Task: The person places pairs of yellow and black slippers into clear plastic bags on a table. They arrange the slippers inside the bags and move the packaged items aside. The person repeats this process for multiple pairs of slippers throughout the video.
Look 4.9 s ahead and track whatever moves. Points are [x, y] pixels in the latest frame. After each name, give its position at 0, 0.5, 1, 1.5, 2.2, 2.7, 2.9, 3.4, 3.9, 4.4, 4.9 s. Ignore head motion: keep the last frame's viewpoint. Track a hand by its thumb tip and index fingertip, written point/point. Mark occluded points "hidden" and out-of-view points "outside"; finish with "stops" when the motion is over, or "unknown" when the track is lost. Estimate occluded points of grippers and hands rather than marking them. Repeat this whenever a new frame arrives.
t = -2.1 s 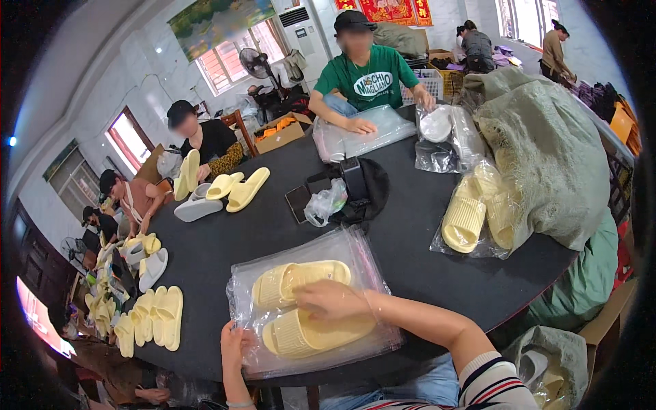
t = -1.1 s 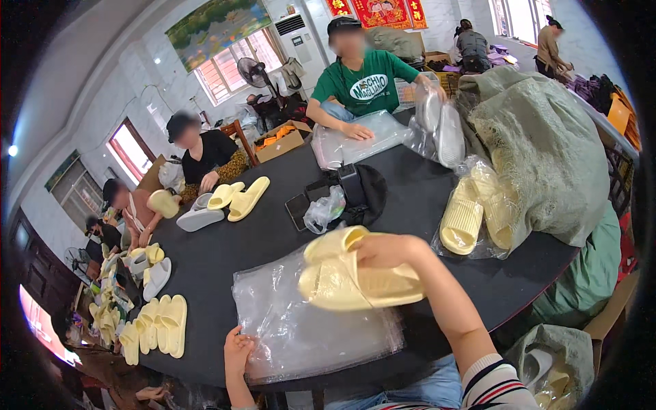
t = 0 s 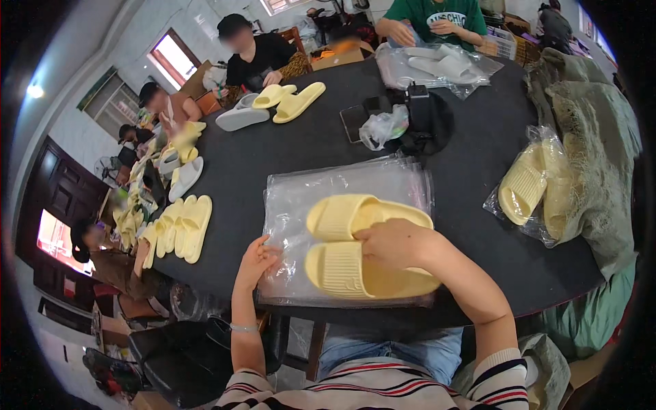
pair of yellow slippers: [371, 247] [371, 254] [370, 254] [379, 239] [348, 220] [348, 228] [342, 229] [354, 232] [370, 232] [386, 230] [388, 240]
left hand: [275, 257]/[266, 236] [273, 192]/[282, 197] [272, 176]/[267, 175] [301, 209]/[296, 194] [306, 214]/[304, 197] [306, 215]/[303, 197] [308, 218]/[303, 200] [306, 222]/[298, 200] [304, 217]/[298, 197] [296, 211]/[292, 197] [346, 235]/[335, 197]
right hand: [371, 255]/[368, 253] [371, 261]/[370, 259] [365, 259]/[360, 258] [365, 244]/[363, 241] [349, 224]/[353, 218] [350, 225]/[343, 216] [346, 229]/[339, 219] [364, 206]/[360, 188] [352, 211]/[346, 209] [358, 198]/[341, 185] [348, 213]/[342, 203]

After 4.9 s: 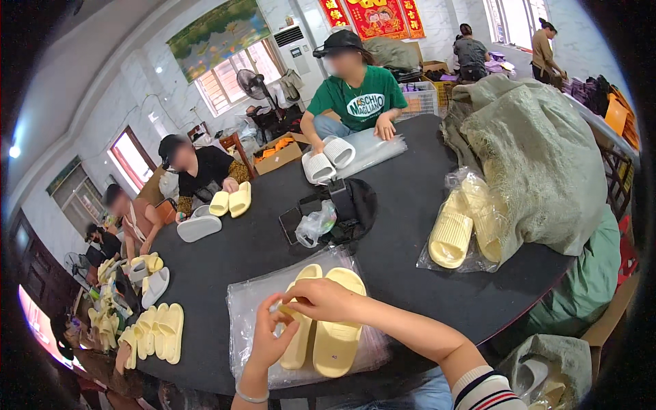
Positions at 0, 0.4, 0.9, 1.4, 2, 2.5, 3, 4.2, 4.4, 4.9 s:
pair of yellow slippers: [322, 320] [300, 330] [199, 333] [200, 334] [198, 327] [181, 320] stops
left hand: [295, 323]/[278, 295] [242, 316]/[229, 299] [152, 307]/[145, 301] [204, 336]/[185, 324] [213, 346]/[195, 332] [196, 333]/[181, 326] [226, 329]/[211, 317] [258, 323]/[246, 308] stops
right hand: [291, 305]/[286, 298] [297, 277]/[290, 265] [309, 315]/[304, 295] [309, 316]/[305, 296] [310, 316]/[306, 296] [312, 316]/[308, 296] [313, 315]/[308, 295] [308, 376]/[285, 359] [320, 381]/[296, 368] [384, 319]/[364, 298]

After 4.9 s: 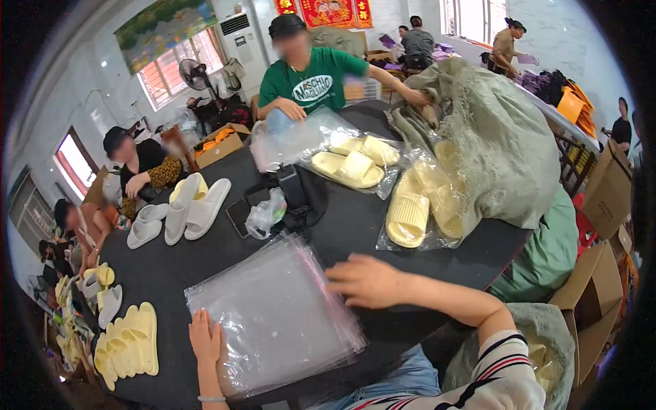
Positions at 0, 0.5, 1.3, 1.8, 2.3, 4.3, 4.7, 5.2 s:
pair of yellow slippers: [423, 203] [424, 205] [262, 306] [255, 319] [257, 322] [256, 326] [257, 328] [243, 330]
clear plastic bag: [420, 205] [421, 207] [258, 302] [259, 314] [264, 315] [263, 319] [262, 321] [260, 326]
left hand: [218, 327]/[204, 312] [219, 324]/[204, 310] [221, 323]/[206, 309] [224, 325]/[211, 310] [190, 323]/[193, 320] [191, 322]/[196, 324] [190, 316]/[194, 316] [183, 295]/[186, 297]
right hand: [352, 304]/[328, 286] [421, 211]/[429, 195] [267, 240]/[266, 242] [295, 282]/[288, 263] [313, 291]/[311, 290] [318, 309]/[310, 320] [316, 315]/[303, 323] [298, 351]/[282, 351]

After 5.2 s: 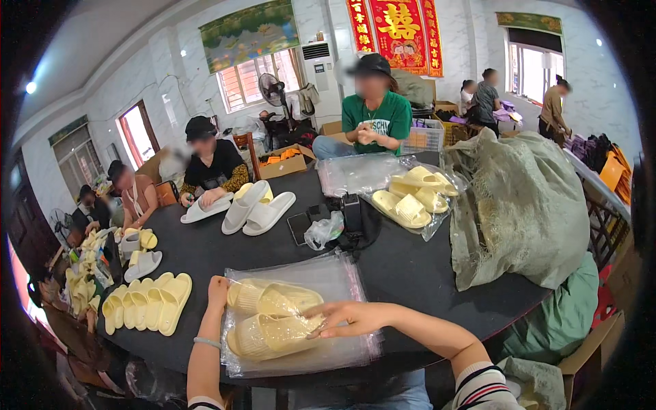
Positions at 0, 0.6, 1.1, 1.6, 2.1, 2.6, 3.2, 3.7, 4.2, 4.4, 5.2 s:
pair of yellow slippers: [277, 319] [283, 320] [300, 318] [365, 303] [363, 306] [362, 306] [406, 249] [294, 305] [299, 310] [299, 310] [246, 315]
left hand: [224, 279]/[226, 282] [230, 288]/[231, 289] [228, 289]/[229, 289] [226, 288]/[228, 288] [226, 281]/[228, 284] [258, 302]/[249, 289] [276, 306]/[255, 287] [246, 295]/[243, 287] [241, 294]/[237, 288] [269, 307]/[265, 300] [224, 280]/[217, 290]
right hand: [326, 339]/[311, 338] [291, 333]/[279, 312] [295, 322]/[282, 313] [364, 304]/[353, 291] [358, 306]/[350, 293] [359, 305]/[352, 293] [408, 248]/[405, 236] [299, 292]/[295, 278] [339, 279]/[333, 274] [334, 287]/[331, 285] [335, 290]/[332, 288]

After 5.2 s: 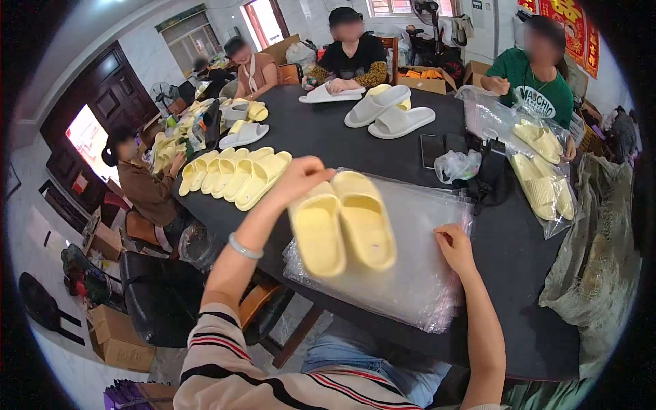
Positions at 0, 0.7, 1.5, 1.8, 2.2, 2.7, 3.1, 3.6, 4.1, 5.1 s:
pair of yellow slippers: [341, 220] [250, 154] [248, 162] stops
pair of yellow slippers: [542, 187] [542, 187] [542, 187] [542, 187] [542, 187] [542, 187] [542, 187] [549, 193] [502, 276] [494, 280]
clear plastic bag: [542, 192] [542, 192] [542, 192] [542, 192] [542, 192] [542, 192] [542, 192] [547, 194] [502, 276] [497, 283]
left hand: [333, 173]/[320, 182] [257, 160]/[248, 142] [269, 189]/[272, 169] [272, 187]/[269, 167] [350, 180]/[344, 158] [383, 203]/[376, 181] unknown
right hand: [441, 235]/[439, 231] [439, 239]/[437, 235] [433, 240]/[431, 235] [432, 239]/[430, 235] [432, 238]/[430, 234] [430, 240]/[428, 234] [545, 232]/[552, 228] [550, 233]/[551, 229] [437, 342]/[446, 298] [535, 255]/[535, 239]

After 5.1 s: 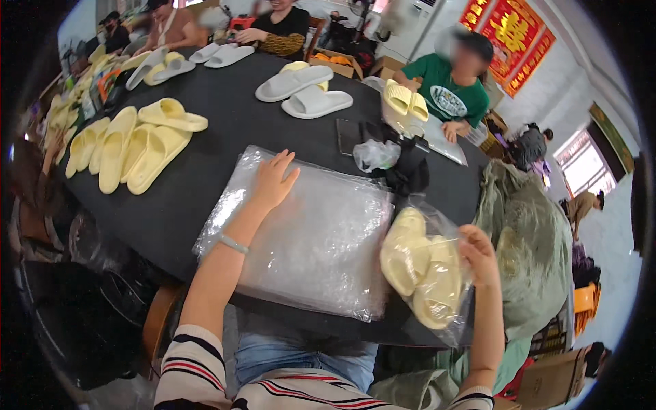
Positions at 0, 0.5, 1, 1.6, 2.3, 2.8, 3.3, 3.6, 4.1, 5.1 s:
pair of yellow slippers: [423, 266] [332, 214] [308, 220] [319, 217] [312, 227] [326, 235] [354, 249] [360, 247] [362, 247] [393, 228]
clear plastic bag: [426, 269] [327, 202] [311, 209] [319, 212] [320, 219] [324, 225] [309, 232] [306, 231] [296, 232] [294, 236]
left hand: [299, 171]/[292, 155] [252, 141]/[272, 145] [257, 141]/[272, 148] [268, 159]/[280, 164] [272, 161]/[280, 169] [268, 157]/[278, 167] [259, 158]/[266, 164] [250, 178]/[249, 173] [211, 215]/[210, 189] [261, 217]/[250, 184]
right hand: [461, 244]/[461, 231] [408, 194]/[398, 157] [392, 239]/[384, 240] [396, 248]/[385, 246] [321, 238]/[320, 213] [328, 242]/[315, 223] [355, 254]/[343, 233] [361, 251]/[353, 232] [362, 249]/[357, 230] [404, 226]/[405, 211]

